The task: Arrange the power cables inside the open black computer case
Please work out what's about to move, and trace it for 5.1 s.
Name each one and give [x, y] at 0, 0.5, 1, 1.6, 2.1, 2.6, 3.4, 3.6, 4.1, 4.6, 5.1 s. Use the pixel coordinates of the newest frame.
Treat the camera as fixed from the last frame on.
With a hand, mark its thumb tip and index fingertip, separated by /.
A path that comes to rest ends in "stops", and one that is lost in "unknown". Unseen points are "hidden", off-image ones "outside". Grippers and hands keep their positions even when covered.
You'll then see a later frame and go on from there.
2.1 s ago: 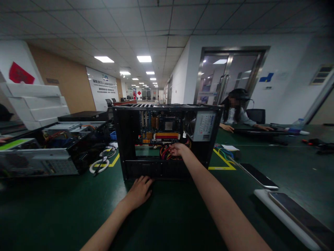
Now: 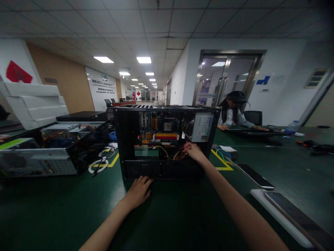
multicolored power cable bundle: [180, 153] [181, 152] [181, 152] [181, 152] [181, 152] [181, 150] [180, 151] [180, 151] [178, 151] [166, 153] [166, 152]
right hand: [186, 150]/[184, 148] [192, 162]/[188, 162] [191, 167]/[187, 160] [192, 169]/[187, 159] [182, 156]/[178, 154] [164, 154]/[163, 158] [163, 163]/[163, 164] [163, 164]/[163, 164] [161, 157]/[161, 158] [166, 146]/[167, 147] [169, 147]/[169, 148]

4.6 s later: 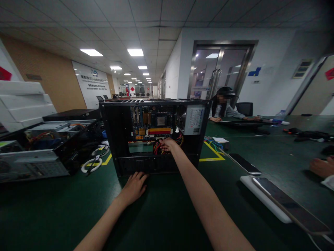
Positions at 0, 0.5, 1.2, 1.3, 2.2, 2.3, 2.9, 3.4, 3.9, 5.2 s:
multicolored power cable bundle: [160, 148] [160, 147] [160, 147] [160, 147] [159, 148] [160, 149] [172, 149] [175, 147] [175, 147] [175, 144]
right hand: [159, 141]/[161, 142] [163, 142]/[162, 143] [163, 141]/[163, 141] [163, 141]/[163, 141] [161, 140]/[161, 142] [160, 142]/[161, 143] [170, 139]/[169, 138] [180, 147]/[177, 147] [183, 157]/[181, 154] [157, 152]/[156, 154]

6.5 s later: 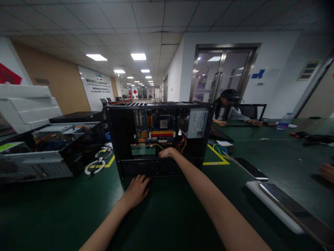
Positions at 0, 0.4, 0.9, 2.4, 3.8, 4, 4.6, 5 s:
multicolored power cable bundle: [178, 148] [167, 152] [163, 151] [163, 150] [175, 151] [175, 151] [176, 151] [179, 147]
right hand: [161, 163]/[161, 165] [161, 154]/[162, 153] [165, 145]/[166, 146] [166, 144]/[166, 144] [179, 136]/[176, 137] [178, 135]/[175, 140] [174, 140]/[172, 143] [161, 155]/[163, 155]

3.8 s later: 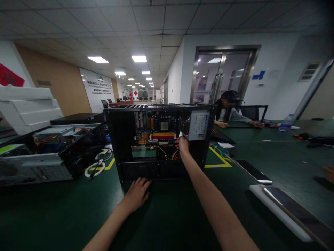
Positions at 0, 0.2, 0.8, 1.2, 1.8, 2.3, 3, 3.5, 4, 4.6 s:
multicolored power cable bundle: [176, 153] [176, 153] [177, 153] [180, 150] [180, 149] [181, 149] [166, 153] stops
right hand: [180, 138]/[177, 139] [179, 137]/[176, 142] [175, 142]/[173, 145] [162, 157]/[164, 157] [160, 164]/[160, 163] [162, 165]/[162, 166] [160, 153]/[160, 155] [166, 148]/[166, 148] stops

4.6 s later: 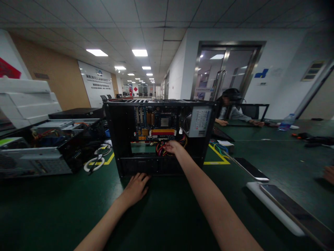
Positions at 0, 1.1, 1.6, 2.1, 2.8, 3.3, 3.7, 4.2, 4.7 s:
multicolored power cable bundle: [163, 149] [165, 149] [170, 149] [176, 148] [178, 147] [180, 146] [179, 146] [164, 148] [163, 149]

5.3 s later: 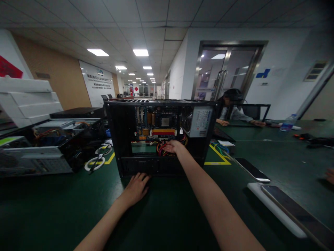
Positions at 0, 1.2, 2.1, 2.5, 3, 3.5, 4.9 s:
multicolored power cable bundle: [164, 149] [173, 150] [176, 148] [179, 146] stops
right hand: [167, 144]/[165, 143] [171, 143]/[170, 142] [169, 147]/[167, 149] [163, 155]/[162, 156] [160, 158]/[159, 161] [160, 159]/[159, 162] [163, 157]/[163, 158]

